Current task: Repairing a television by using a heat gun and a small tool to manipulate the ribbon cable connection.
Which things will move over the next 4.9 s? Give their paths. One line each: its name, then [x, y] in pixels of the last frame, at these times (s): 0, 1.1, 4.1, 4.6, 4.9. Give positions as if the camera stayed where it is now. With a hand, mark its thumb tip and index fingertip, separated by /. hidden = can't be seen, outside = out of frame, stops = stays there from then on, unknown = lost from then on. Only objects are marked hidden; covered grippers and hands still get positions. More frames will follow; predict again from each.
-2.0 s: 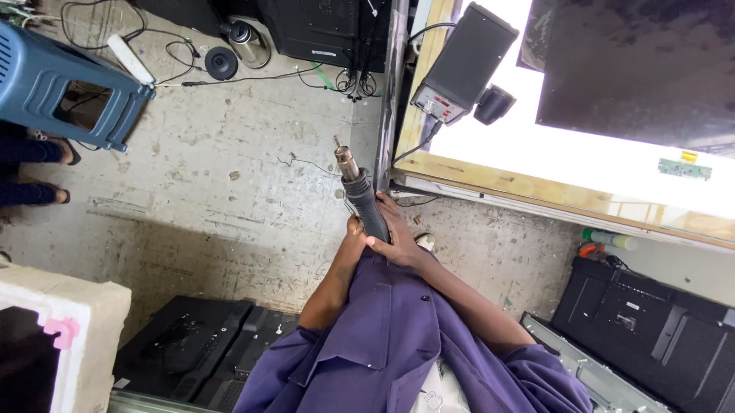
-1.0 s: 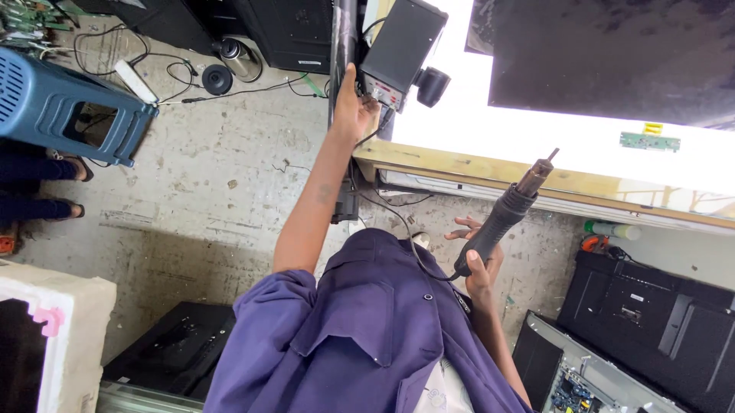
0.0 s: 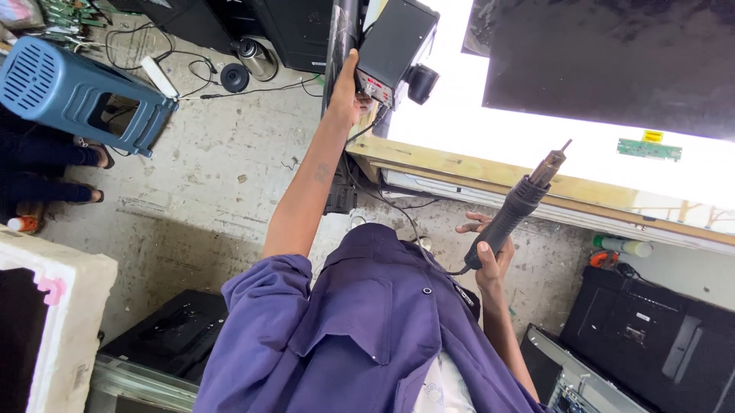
black heat gun: [513, 211] [607, 201] [501, 162] [507, 161] [500, 164]
left hand: [351, 52]/[364, 75] [532, 236]/[535, 210] [514, 202]/[484, 183] [522, 191]/[492, 170] [513, 195]/[485, 173]
right hand: [478, 243]/[475, 229] [605, 215]/[591, 205] outside outside outside

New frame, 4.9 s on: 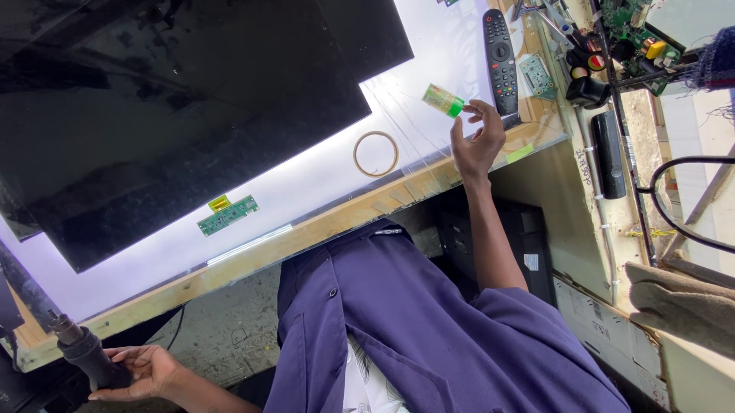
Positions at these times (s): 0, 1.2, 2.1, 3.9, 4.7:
black heat gun: [91, 357] [219, 127] [79, 357] [64, 356] [82, 309]
green-capped toothpick container: [443, 101] hidden [425, 102] hidden hidden
left hand: [98, 395]/[100, 360] [166, 148]/[188, 141] [84, 397]/[89, 354] [53, 397]/[39, 380] [75, 328]/[51, 322]
right hand: [458, 116]/[468, 103] [495, 188]/[468, 196] [482, 108]/[482, 107] unknown

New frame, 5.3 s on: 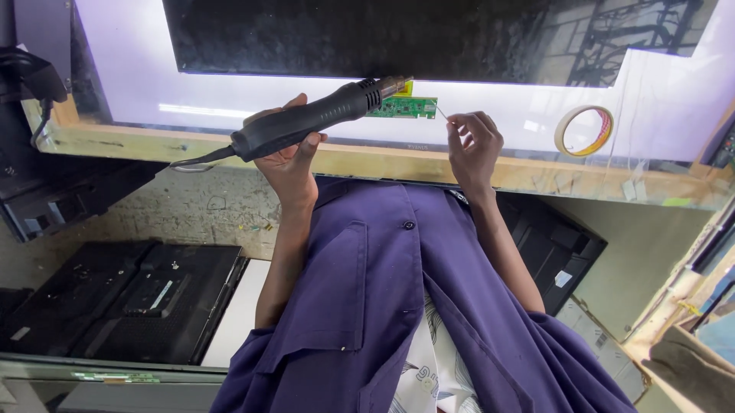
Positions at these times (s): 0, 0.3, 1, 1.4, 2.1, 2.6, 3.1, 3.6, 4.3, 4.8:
black heat gun: [319, 116] [326, 118] [331, 116] [331, 115] [334, 114] [335, 113] [329, 118] [326, 120] [336, 118] [334, 117]
wooden toothpick: [442, 114] [430, 102] [421, 100] stops
left hand: [320, 132]/[277, 112] [330, 129]/[290, 115] [345, 125]/[306, 111] [345, 125]/[309, 109] [345, 123]/[309, 107] [345, 125]/[308, 109] [342, 125]/[313, 112] [345, 132]/[308, 111] stops
right hand: [452, 125]/[448, 121] [444, 109]/[438, 107] [434, 108]/[429, 109] [434, 109]/[428, 107] [435, 108]/[429, 109] [436, 106]/[430, 112] [431, 111]/[425, 109] [436, 112]/[430, 107] stops

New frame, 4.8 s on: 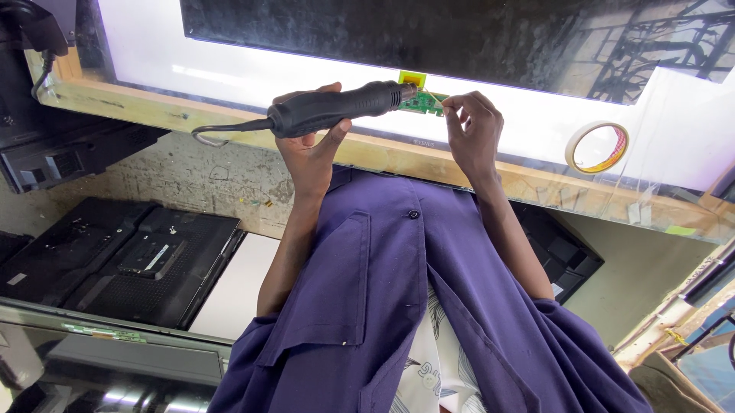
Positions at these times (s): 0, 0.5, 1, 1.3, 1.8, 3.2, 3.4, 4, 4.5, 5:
black heat gun: [339, 106] [309, 111] [314, 123] [313, 126] [306, 122] hidden [310, 98] [313, 113] stops
wooden toothpick: [435, 99] [495, 135] [485, 155] [476, 160] hidden hidden hidden hidden hidden hidden
left hand: [352, 118]/[316, 95] [312, 127]/[276, 105] [314, 139]/[281, 120] [315, 142]/[282, 122] [302, 142]/[272, 122] unknown
right hand: [449, 109]/[443, 106] [484, 144]/[480, 145] [474, 161]/[478, 157] [466, 161]/[472, 158] [568, 159]/[557, 164] outside outside outside outside outside

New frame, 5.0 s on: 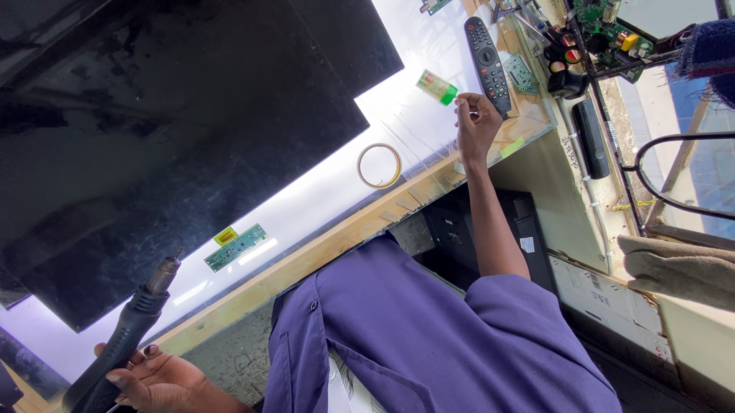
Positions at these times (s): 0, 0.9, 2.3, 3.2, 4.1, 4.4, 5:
black heat gun: [125, 335] [122, 341] [119, 349] [115, 356] [110, 376] [109, 374] [114, 366]
wooden toothpick: hidden hidden [439, 74] [416, 151] [364, 218] [369, 220] [313, 315]
left hand: [114, 374]/[98, 358] [113, 372]/[95, 368] [111, 379]/[89, 379] [106, 386]/[87, 383] [100, 407]/[83, 397] [100, 403]/[80, 399] [104, 399]/[97, 395]
right hand: [463, 99]/[457, 99] [440, 75]/[441, 76] [447, 69]/[444, 64] [437, 132]/[443, 127] [378, 214]/[395, 194] [380, 219]/[400, 192] [317, 289]/[316, 261]

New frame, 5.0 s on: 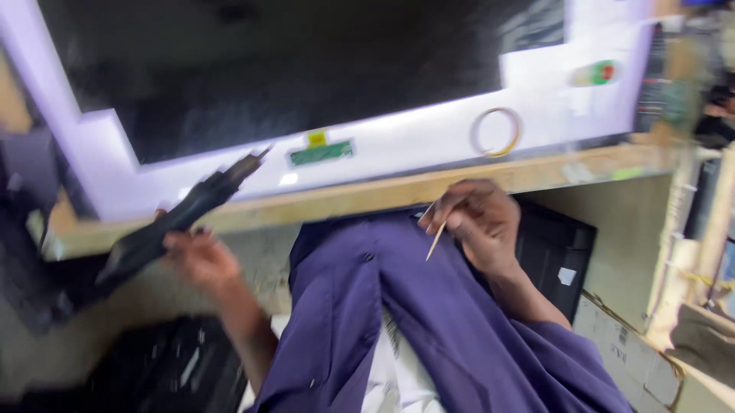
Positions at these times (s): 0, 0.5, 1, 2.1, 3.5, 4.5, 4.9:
black heat gun: [184, 213] [194, 214] [194, 214] [227, 183] [233, 177] stops
wooden toothpick: [436, 239] [352, 299] [352, 237] [330, 142] [327, 142] stops
left hand: [168, 239]/[161, 233] [177, 239]/[161, 225] [184, 238]/[169, 228] [231, 193]/[201, 186] [244, 182]/[211, 180] stops
right hand: [454, 216]/[463, 189] [353, 310]/[342, 289] [352, 231]/[349, 230] [338, 143]/[338, 143] [339, 144]/[334, 146] stops

